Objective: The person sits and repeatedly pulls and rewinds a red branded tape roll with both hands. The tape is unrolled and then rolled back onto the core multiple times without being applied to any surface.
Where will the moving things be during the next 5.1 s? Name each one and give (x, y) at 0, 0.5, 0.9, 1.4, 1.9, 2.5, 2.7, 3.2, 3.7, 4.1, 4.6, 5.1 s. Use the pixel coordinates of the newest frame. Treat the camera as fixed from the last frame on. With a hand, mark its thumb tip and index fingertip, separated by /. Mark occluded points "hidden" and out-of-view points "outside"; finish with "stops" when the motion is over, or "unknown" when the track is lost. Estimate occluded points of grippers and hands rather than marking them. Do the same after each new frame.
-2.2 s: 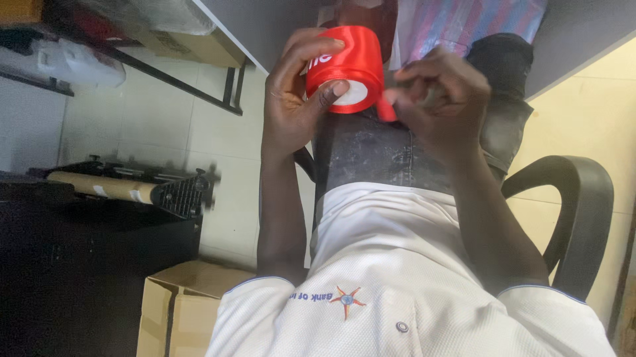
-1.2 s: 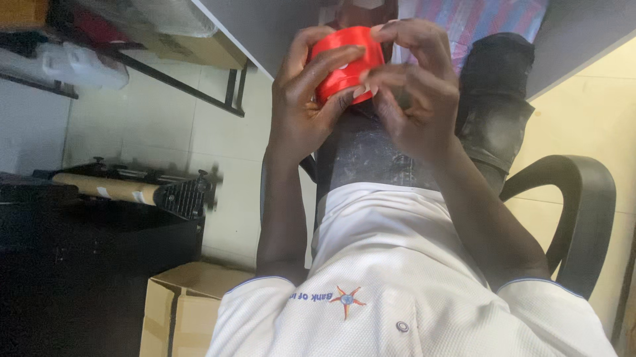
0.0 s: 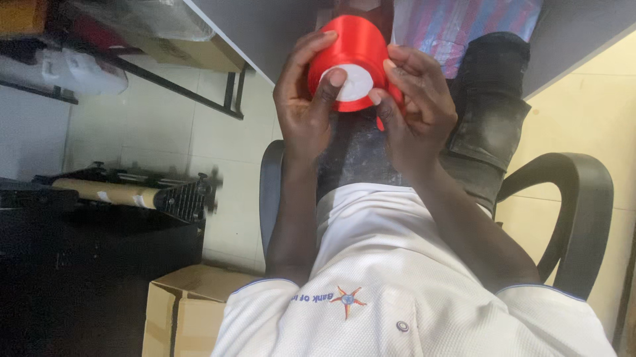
red branded ribbon roll: (348, 63) (332, 56) (362, 56) (364, 64) (340, 55) (362, 63) (364, 69) (372, 80) (362, 65) (349, 68) (343, 63) (325, 51)
left hand: (341, 73)/(332, 40) (306, 76)/(296, 40) (350, 74)/(348, 19) (344, 76)/(340, 29) (309, 70)/(310, 24) (348, 74)/(335, 30) (359, 84)/(354, 30) (363, 86)/(360, 44) (355, 83)/(340, 37) (341, 84)/(335, 36) (333, 82)/(323, 34) (313, 71)/(277, 19)
right hand: (376, 88)/(385, 67) (358, 107)/(374, 67) (386, 78)/(398, 49) (374, 88)/(393, 47) (365, 96)/(383, 57) (377, 82)/(396, 41) (375, 86)/(388, 45) (379, 87)/(386, 54) (384, 86)/(399, 47) (386, 99)/(398, 78) (405, 99)/(424, 67) (352, 110)/(361, 77)

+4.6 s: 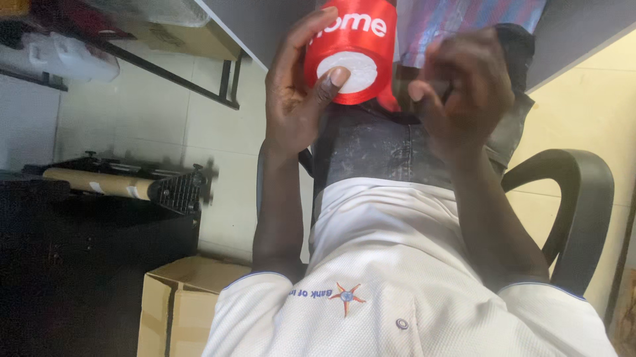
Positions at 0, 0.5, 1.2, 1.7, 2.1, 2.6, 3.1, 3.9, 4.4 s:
red branded ribbon roll: (350, 51) (331, 38) (346, 36) (360, 51) (330, 44) (351, 50) (362, 46) stops
left hand: (339, 71)/(330, 19) (319, 59)/(280, 1) (335, 62)/(295, 12) (344, 65)/(328, 13) (305, 62)/(286, 25) (349, 72)/(322, 11) (347, 68)/(329, 22) (357, 74)/(328, 26) (360, 72)/(332, 24)
right hand: (415, 90)/(434, 57) (357, 101)/(367, 66) (369, 97)/(399, 56) (389, 96)/(404, 45) (353, 95)/(377, 50) (374, 86)/(393, 45) (383, 75)/(404, 31) (379, 77)/(399, 25) (382, 80)/(407, 32)

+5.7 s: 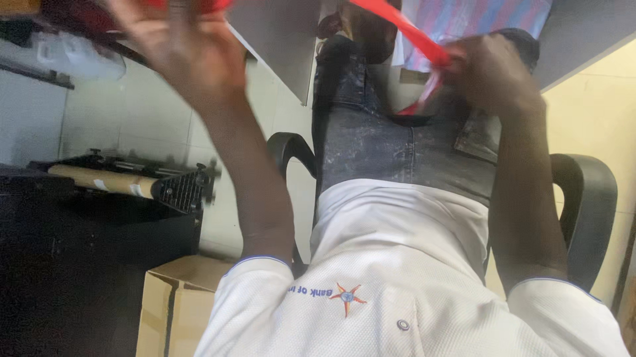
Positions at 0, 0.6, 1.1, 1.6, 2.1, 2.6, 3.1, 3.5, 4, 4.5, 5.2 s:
red branded ribbon roll: (189, 3) (295, 15) (317, 28) (325, 40) (331, 47) (318, 42) (316, 45) (325, 42) (351, 47) (347, 55) (350, 50)
left hand: outside (292, 16)/outside (315, 35)/outside (318, 37)/outside (324, 46)/(303, 6) (303, 44)/(276, 3) (313, 46)/(280, 5) (316, 44)/(281, 6) (344, 61)/(310, 24) (338, 66)/(324, 20) (345, 65)/(328, 18)
right hand: (463, 68)/(466, 76) (365, 78)/(379, 29) (352, 63)/(374, 10) (361, 65)/(374, 17) (386, 57)/(368, 16) (382, 72)/(372, 39) (378, 76)/(373, 43) (391, 75)/(372, 70) (371, 65)/(395, 52) (386, 71)/(400, 58) (392, 73)/(405, 35)

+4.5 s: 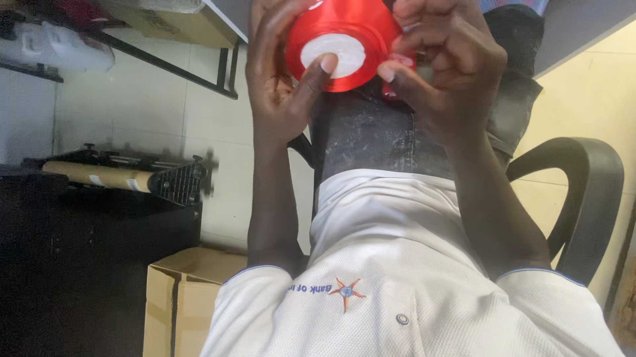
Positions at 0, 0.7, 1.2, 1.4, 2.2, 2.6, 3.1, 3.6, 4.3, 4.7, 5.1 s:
red branded ribbon roll: (340, 43) (343, 36) (350, 47) (350, 37) (359, 45) (361, 41) (371, 38) (346, 29) (356, 31) (341, 34) (349, 33)
left hand: (330, 54)/(313, 4) (338, 53)/(317, 1) (344, 61)/(333, 1) (336, 53)/outside (351, 67)/(344, 22) (350, 68)/(349, 34) (352, 65)/(335, 17) (318, 48)/(301, 9) (350, 50)/outside (321, 37)/outside (303, 26)/outside
right hand: (382, 58)/(397, 44) (388, 61)/(402, 19) (359, 62)/(377, 22) (365, 69)/(392, 19) (364, 66)/(393, 26) (371, 79)/(400, 39) (388, 62)/(411, 23) (360, 79)/(399, 5) (363, 64)/(400, 3) (368, 90)/(403, 17) (368, 69)/(385, 14)

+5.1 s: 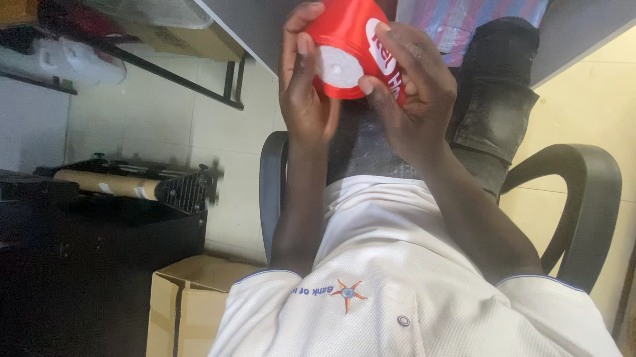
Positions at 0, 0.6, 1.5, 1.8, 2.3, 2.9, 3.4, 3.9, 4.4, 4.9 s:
red branded ribbon roll: (345, 48) (352, 52) (359, 79) (342, 49) (355, 63) (365, 56) (352, 81) (348, 66) (357, 54) (353, 47)
left hand: (303, 42)/(316, 14) (313, 73)/(316, 11) (359, 104)/(358, 31) (330, 81)/(305, 15) (358, 85)/(346, 12) (353, 78)/(339, 19) (332, 92)/(343, 41) (317, 65)/(329, 32) (348, 77)/(337, 15) (347, 73)/(321, 17)
right hand: (363, 80)/(378, 30) (377, 75)/(386, 30) (371, 106)/(383, 58) (373, 110)/(392, 50) (374, 92)/(389, 39) (372, 94)/(398, 32) (393, 82)/(395, 55) (366, 120)/(390, 64) (375, 91)/(393, 37) (375, 85)/(400, 33)

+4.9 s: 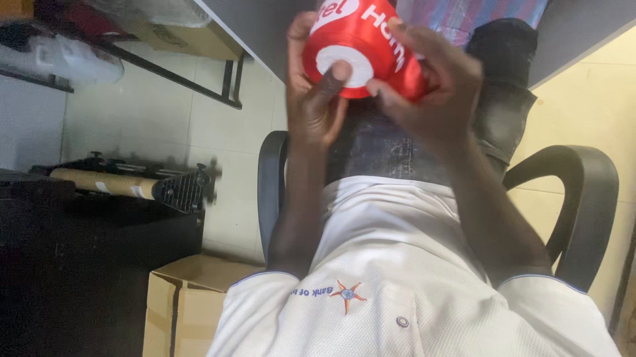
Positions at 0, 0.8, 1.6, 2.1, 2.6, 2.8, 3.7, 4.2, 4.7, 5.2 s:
red branded ribbon roll: (351, 46) (342, 49) (311, 48) (326, 39) (352, 47) (334, 36) (307, 42) (328, 37) (334, 57) (348, 56)
left hand: (345, 72)/(319, 15) (336, 69)/(318, 9) (295, 66)/(273, 13) (308, 49)/(285, 13) (347, 60)/(338, 8) (323, 44)/outside (290, 58)/(265, 16) (309, 56)/(294, 21) (307, 63)/(310, 15) (338, 79)/(339, 14)
right hand: (373, 84)/(399, 32) (360, 92)/(386, 28) (343, 92)/(361, 42) (359, 96)/(374, 38) (380, 76)/(383, 22) (361, 90)/(396, 18) (413, 58)/(407, 46) (358, 92)/(373, 37) (369, 77)/(364, 44) (368, 81)/(372, 31)

